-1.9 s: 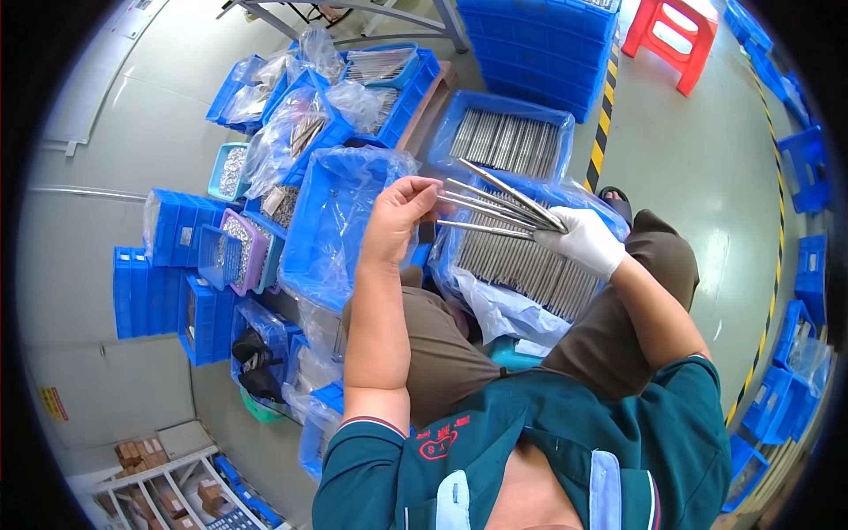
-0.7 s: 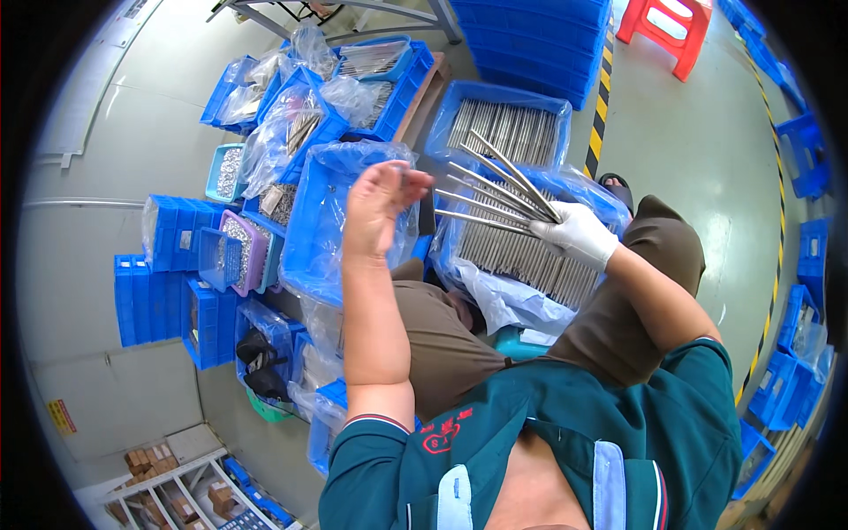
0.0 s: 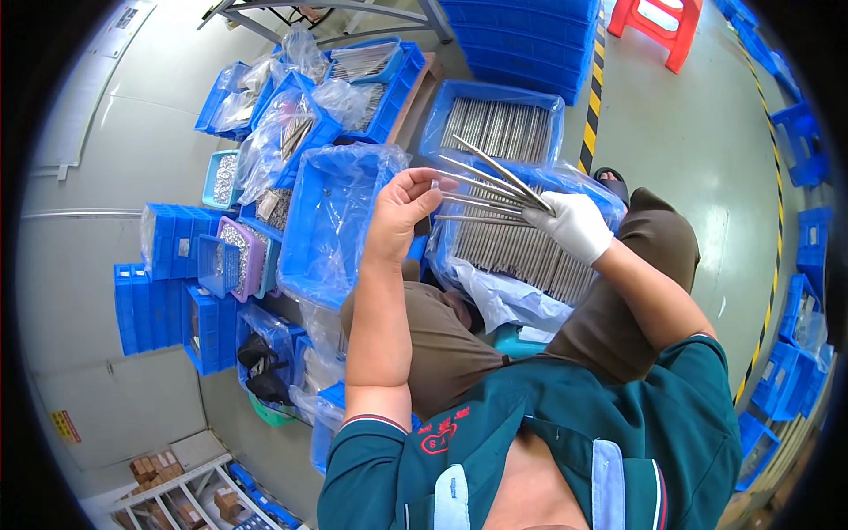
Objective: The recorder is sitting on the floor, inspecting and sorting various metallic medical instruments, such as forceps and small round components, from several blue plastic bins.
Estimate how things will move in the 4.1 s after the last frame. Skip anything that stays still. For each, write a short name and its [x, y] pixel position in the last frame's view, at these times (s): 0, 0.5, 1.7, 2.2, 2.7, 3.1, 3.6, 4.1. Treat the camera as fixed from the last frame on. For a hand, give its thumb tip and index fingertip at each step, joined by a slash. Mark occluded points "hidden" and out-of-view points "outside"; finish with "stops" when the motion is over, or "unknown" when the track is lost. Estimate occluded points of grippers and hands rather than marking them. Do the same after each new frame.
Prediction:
small round metal ring gauge: [435, 185] [433, 189] [431, 192] [376, 177] hidden hidden hidden hidden
single steel rod: hidden hidden hidden hidden [476, 221] [316, 187] [295, 153] hidden
left hand: [437, 187]/[439, 173] [438, 194]/[434, 176] [442, 199]/[439, 187] [375, 177]/[386, 174] [441, 197]/[440, 202] [282, 214]/[293, 223] [282, 172]/[289, 173] [305, 162]/[305, 162]

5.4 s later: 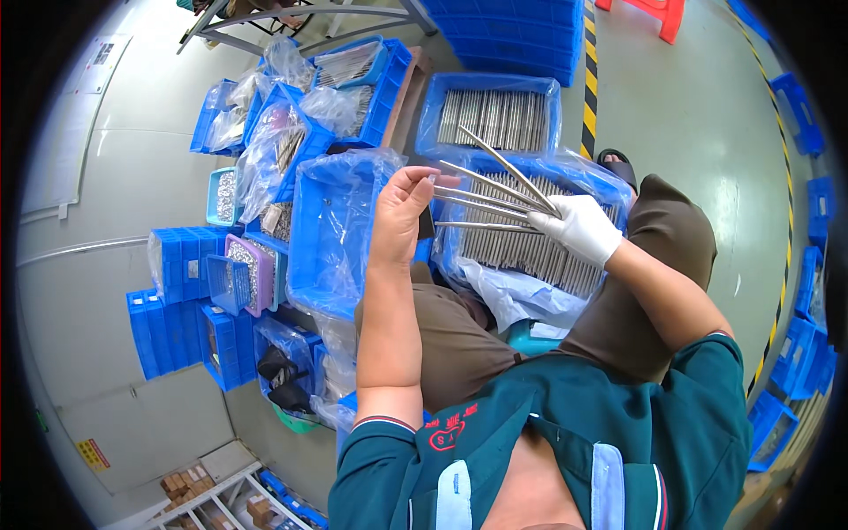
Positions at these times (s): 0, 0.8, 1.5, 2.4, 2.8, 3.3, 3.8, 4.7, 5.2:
small round metal ring gauge: [432, 179] [430, 183] [395, 176] [400, 176] [387, 178] [348, 201] [333, 202] [331, 205] [353, 206]
bunch of steel rods: [504, 199] [498, 219] [498, 228] [497, 248] [533, 193] [485, 122] [470, 127] hidden hidden
left hand: [433, 181]/[439, 174] [427, 179]/[439, 176] [402, 175]/[414, 173] [396, 174]/[407, 171] [373, 173]/[390, 171] [328, 200]/[354, 191] [310, 207]/[342, 199] [313, 206]/[344, 199] [333, 202]/[357, 193]
right hand: [530, 217]/[536, 217] [527, 231]/[536, 234] [527, 240]/[539, 241] [526, 256]/[542, 259] [535, 212]/[530, 219] [485, 136]/[481, 142] [465, 126]/[461, 129] [477, 129]/[479, 130] [500, 125]/[503, 120]

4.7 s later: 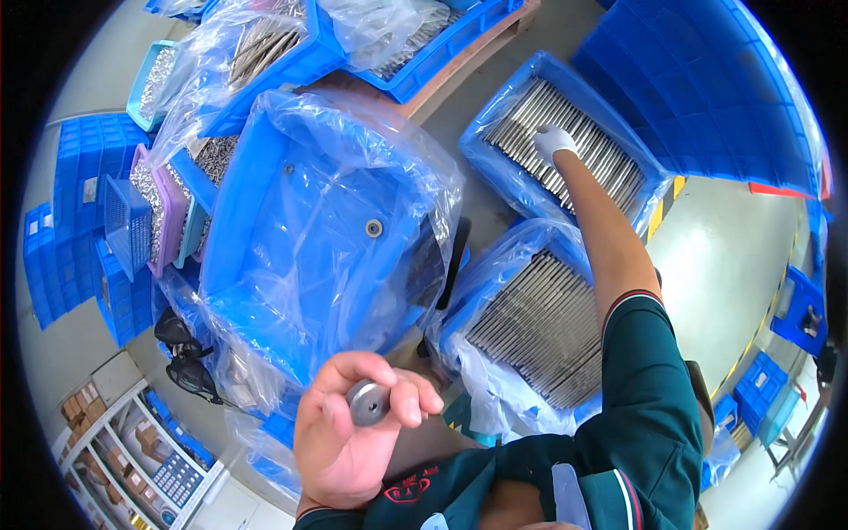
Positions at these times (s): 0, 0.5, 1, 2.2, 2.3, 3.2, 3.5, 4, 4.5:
small round metal ring gauge: [368, 403] [412, 402] [458, 386] [437, 366] [446, 361] hidden hidden hidden hidden
bunch of steel rods: hidden hidden hidden [589, 338] [577, 352] [578, 450] [581, 444] [563, 449] [603, 441]
left hand: [322, 402]/[388, 370] [373, 398]/[429, 377] [525, 372]/[547, 369] [420, 361]/[456, 355] [427, 356]/[458, 351] [585, 425]/[582, 411] [602, 408]/[590, 402] [495, 372]/[495, 377] [601, 402]/[582, 384]
right hand: [530, 135]/[529, 134] [604, 211]/[605, 197] [615, 322]/[614, 326] [581, 325]/[578, 331] [575, 333]/[569, 342] [582, 449]/[555, 437] [582, 444]/[550, 435] [557, 464]/[556, 462] [611, 418]/[586, 427]

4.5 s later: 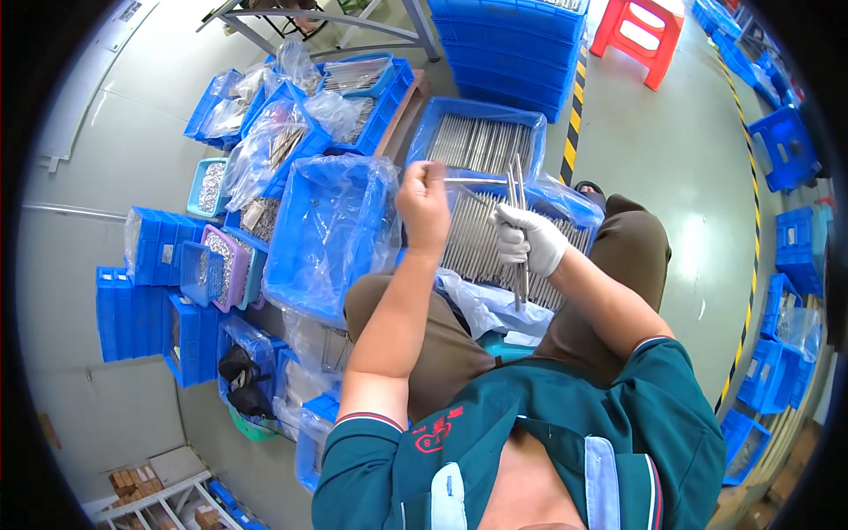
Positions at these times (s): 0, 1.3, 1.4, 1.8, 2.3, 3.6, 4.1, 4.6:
small round metal ring gauge: hidden [482, 175] [470, 167] [427, 168] [409, 170] [421, 183] stops
bunch of steel rods: [518, 228] [565, 152] [543, 154] [465, 139] [491, 166] [487, 174] stops
left hand: [437, 162]/[438, 173] [460, 168]/[489, 169] [451, 160]/[481, 159] [405, 158]/[431, 161] [395, 162]/[418, 163] [422, 182]/[424, 177] [421, 182]/[424, 174] [412, 179]/[426, 177]
right hand: [504, 204]/[490, 219] [555, 137]/[537, 153] [487, 170]/[485, 180] [477, 179]/[481, 182] [506, 187]/[510, 195] [515, 202]/[521, 197] [512, 207]/[515, 200] [515, 204]/[523, 200]

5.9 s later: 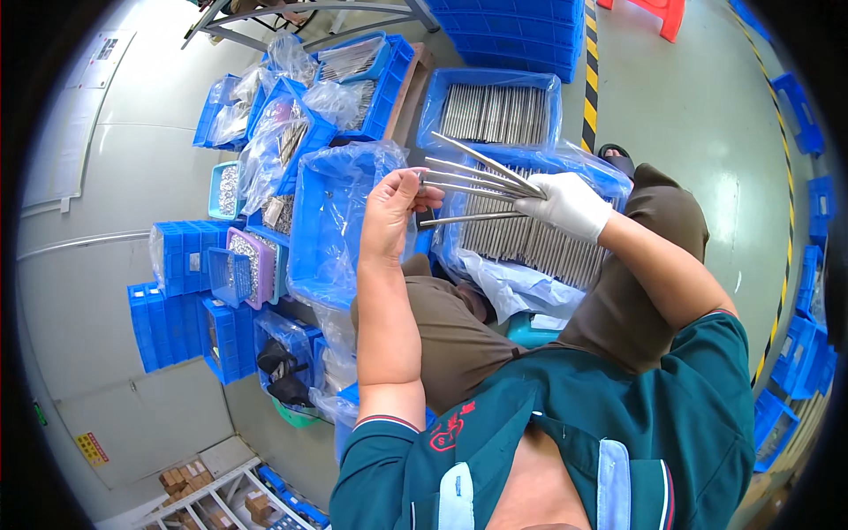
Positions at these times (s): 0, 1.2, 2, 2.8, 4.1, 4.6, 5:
small round metal ring gauge: [419, 178] [415, 187] hidden hidden [439, 166] [440, 164] [433, 172]
bunch of steel rods: [485, 184] [489, 197] [495, 185] [516, 185] [504, 179] [505, 183] [497, 192]
single steel rod: hidden [471, 203] [481, 197] [282, 168] hidden hidden hidden
left hand: [410, 172]/[427, 173] [419, 194]/[424, 176] [441, 185]/[446, 196] [277, 185]/[284, 185] [431, 154]/[449, 156] [439, 167]/[444, 153] [439, 174]/[440, 163]
right hand: [520, 203]/[526, 199] [519, 218]/[523, 227] [521, 207]/[533, 217] [534, 201]/[543, 212] [533, 196]/[541, 196] [533, 201]/[538, 203] [522, 213]/[532, 228]

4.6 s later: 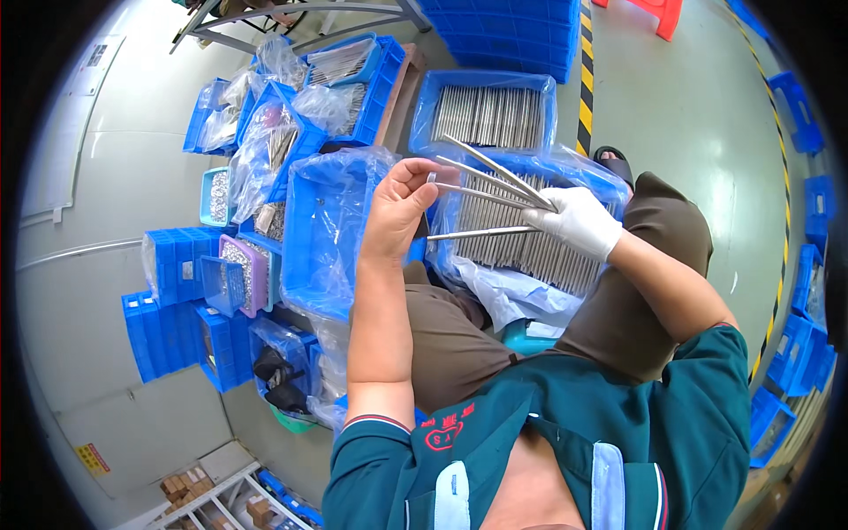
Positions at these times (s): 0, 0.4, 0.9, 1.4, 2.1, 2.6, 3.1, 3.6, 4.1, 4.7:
small round metal ring gauge: [432, 178] [425, 187] [428, 177] [439, 193] [440, 204] [434, 207] [434, 214] [435, 222] hidden hidden
bunch of steel rods: [500, 195] [492, 204] [491, 184] [499, 192] [500, 203] [495, 214] [493, 212] [494, 225] [502, 274] [514, 360]
left hand: [432, 182]/[436, 166] [431, 190]/[432, 177] [426, 181]/[439, 172] [442, 199]/[447, 188] [442, 211]/[450, 202] [443, 214]/[453, 211] [448, 212]/[453, 211] [450, 237]/[451, 224] [490, 280]/[495, 290] [494, 383]/[494, 367]
right hand: [529, 214]/[534, 214] [518, 227]/[528, 240] [523, 204]/[534, 201] [529, 206]/[541, 210] [526, 219]/[535, 221] [529, 220]/[544, 218] [523, 227]/[539, 225] [516, 243]/[529, 255] [530, 285]/[547, 279] [543, 369]/[552, 360]

